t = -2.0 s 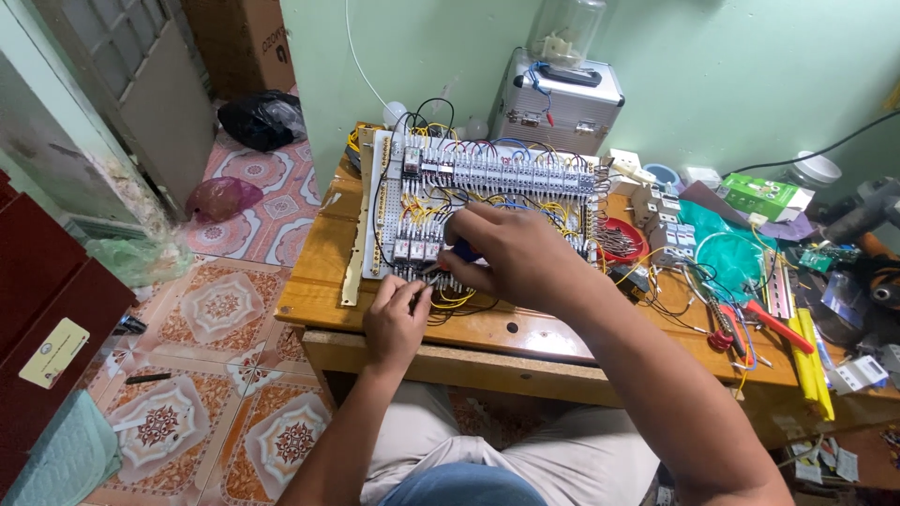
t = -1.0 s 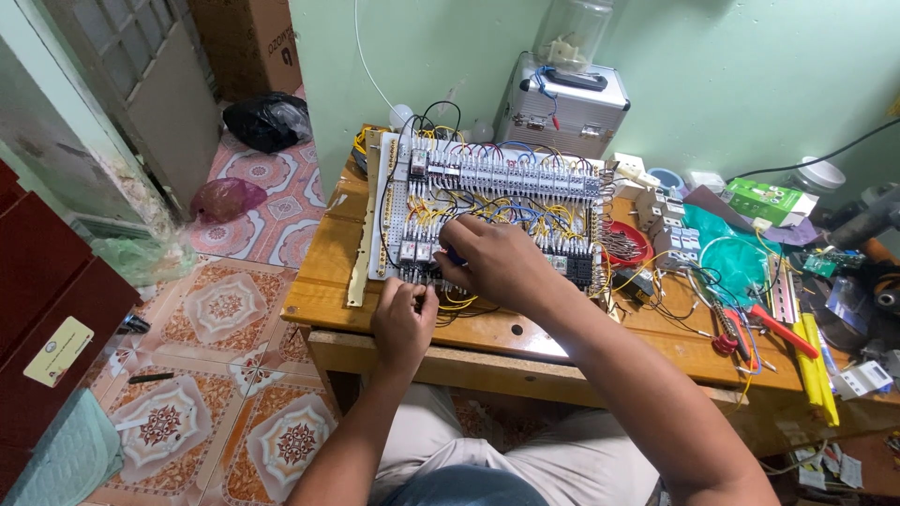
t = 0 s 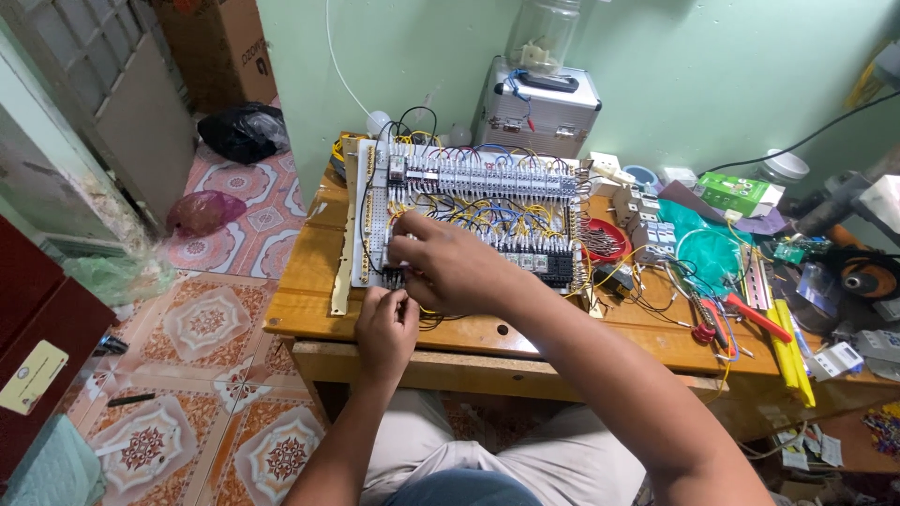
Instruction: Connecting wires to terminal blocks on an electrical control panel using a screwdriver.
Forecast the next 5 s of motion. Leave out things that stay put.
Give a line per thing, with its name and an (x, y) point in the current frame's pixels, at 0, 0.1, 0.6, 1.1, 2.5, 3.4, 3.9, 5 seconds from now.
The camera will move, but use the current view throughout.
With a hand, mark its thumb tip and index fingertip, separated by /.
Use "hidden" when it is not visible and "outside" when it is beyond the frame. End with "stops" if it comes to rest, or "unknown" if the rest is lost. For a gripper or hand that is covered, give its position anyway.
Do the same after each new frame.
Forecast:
blue screwdriver with orange cap: hidden hidden hidden hidden (411, 269) (409, 279) (407, 285) (642, 299)
right hand: (409, 277)/(398, 263) (404, 267)/(403, 257) (412, 269)/(397, 254) (412, 265)/(402, 248) (396, 273)/(395, 260) (414, 271)/(407, 256) (407, 291)/(409, 268) (626, 302)/(627, 302)

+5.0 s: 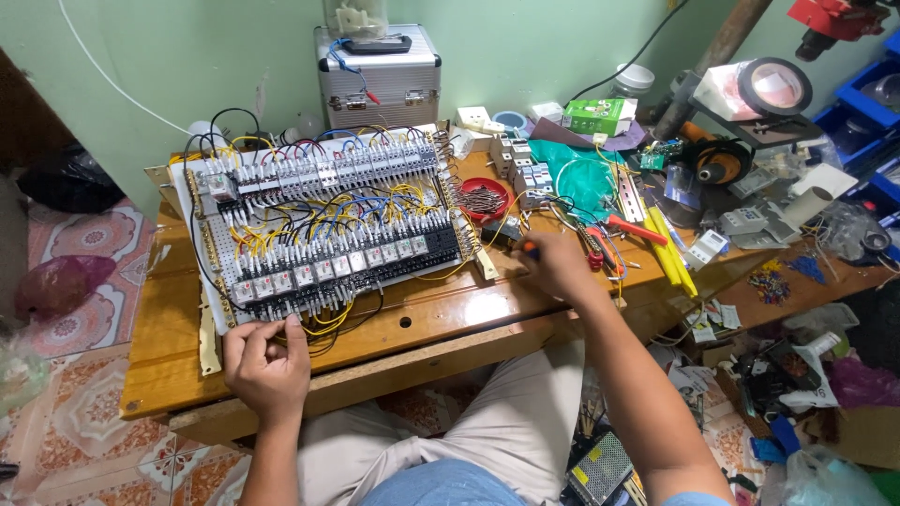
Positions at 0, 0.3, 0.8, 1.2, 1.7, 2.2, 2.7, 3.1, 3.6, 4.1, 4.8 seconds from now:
blue screwdriver with orange cap: (529, 249) (588, 243) (524, 311) (502, 342) (449, 339) (422, 352) (379, 305) (273, 291) (253, 301) hidden hidden
short black wire with white ferrules: hidden (552, 237) (479, 314) (398, 401) (376, 402) (379, 408) (325, 363) (334, 360) stops
left hand: (287, 320)/(282, 326) (285, 320)/(281, 327) (382, 347)/(397, 334) (381, 342)/(379, 335) (376, 366)/(370, 359) (371, 372)/(365, 363) (271, 323)/(268, 321) (277, 329)/(272, 323) stops
right hand: (515, 256)/(517, 255) (555, 246)/(555, 244) (492, 310)/(485, 307) (447, 376)/(429, 374) (409, 345)/(401, 329) (385, 364)/(381, 341) (353, 332)/(345, 303) (257, 306)/(254, 287) (238, 313)/(235, 295) (210, 303)/(243, 291) (234, 308)/(211, 299)

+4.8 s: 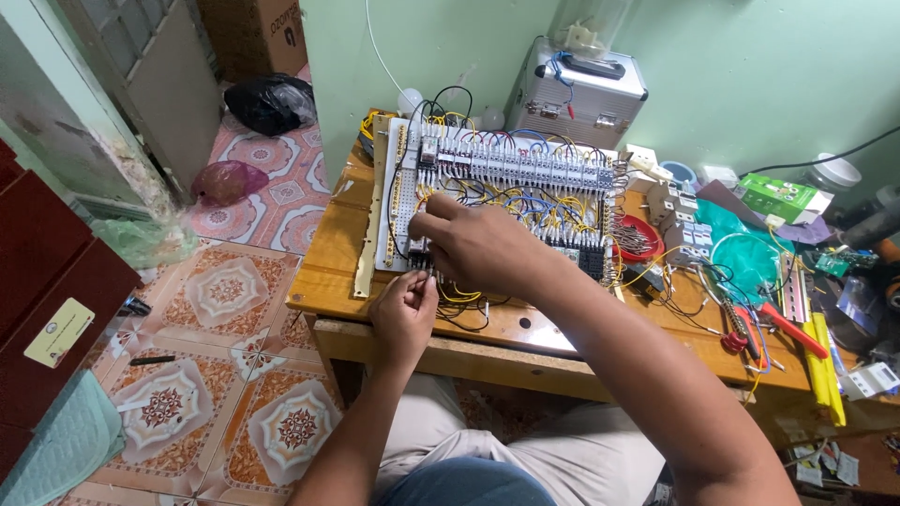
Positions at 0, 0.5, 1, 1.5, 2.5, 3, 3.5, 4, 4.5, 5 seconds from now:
blue screwdriver with orange cap: hidden hidden hidden hidden hidden hidden (514, 261) (530, 322) (571, 313) (579, 309)
short black wire with white ferrules: (465, 327) (465, 328) (466, 328) (466, 327) (469, 321) (469, 321) (472, 322) (480, 321) (496, 311) (512, 308)
left hand: (428, 281)/(423, 275) (429, 281)/(423, 275) (429, 280)/(423, 274) (431, 277)/(424, 271) (428, 274)/(427, 271) (429, 276)/(426, 274) (448, 312)/(458, 305) (448, 313)/(462, 312) (472, 314)/(463, 315) (493, 309)/(492, 307)
right hand: (436, 250)/(422, 236) (432, 253)/(426, 238) (432, 249)/(426, 240) (440, 260)/(425, 242) (445, 252)/(441, 237) (432, 258)/(438, 240) (484, 272)/(501, 268) (509, 314)/(505, 310) (552, 312)/(553, 313) (565, 309)/(568, 313)

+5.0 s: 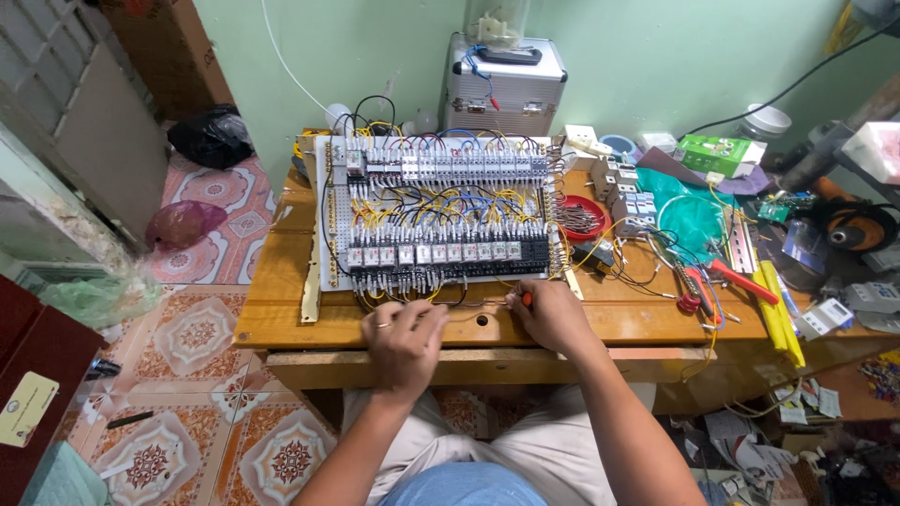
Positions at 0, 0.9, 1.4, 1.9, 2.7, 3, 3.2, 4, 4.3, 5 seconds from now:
blue screwdriver with orange cap: (527, 299) (502, 285) (501, 285) (508, 286) (576, 274) (559, 271) (544, 270) (531, 267) (527, 268) (504, 267)
short black wire with white ferrules: (461, 309) (410, 322) (411, 318) (408, 319) (412, 319) stops
left hand: (442, 314)/(440, 312) (469, 310)/(469, 300) (473, 301)/(474, 302) (482, 306)/(473, 308) stops
right hand: (513, 301)/(518, 305) (475, 288)/(479, 293) (471, 287)/(474, 286) (480, 291)/(482, 293) (553, 282)/(542, 271) (546, 273)/(536, 257) (534, 266)/(525, 261) (518, 266)/(515, 263) (516, 267)/(514, 264) (497, 276)/(499, 260)

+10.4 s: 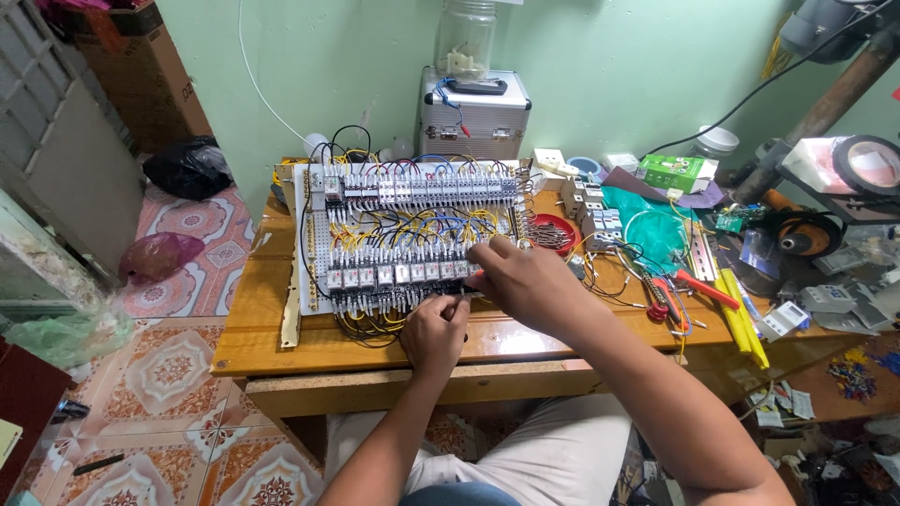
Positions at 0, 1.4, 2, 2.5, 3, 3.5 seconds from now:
blue screwdriver with orange cap: (478, 274) (475, 334) (474, 328) stops
short black wire with white ferrules: (395, 335) hidden (420, 325) (414, 326) stops
left hand: (466, 304)/(463, 306) (439, 333)/(435, 335) (403, 333)/(387, 337) (379, 315)/(366, 322) stops
right hand: (477, 281)/(478, 262) (459, 342)/(437, 317) (446, 328)/(452, 321) (451, 316)/(463, 315) (451, 312)/(462, 313) (450, 318)/(456, 316)

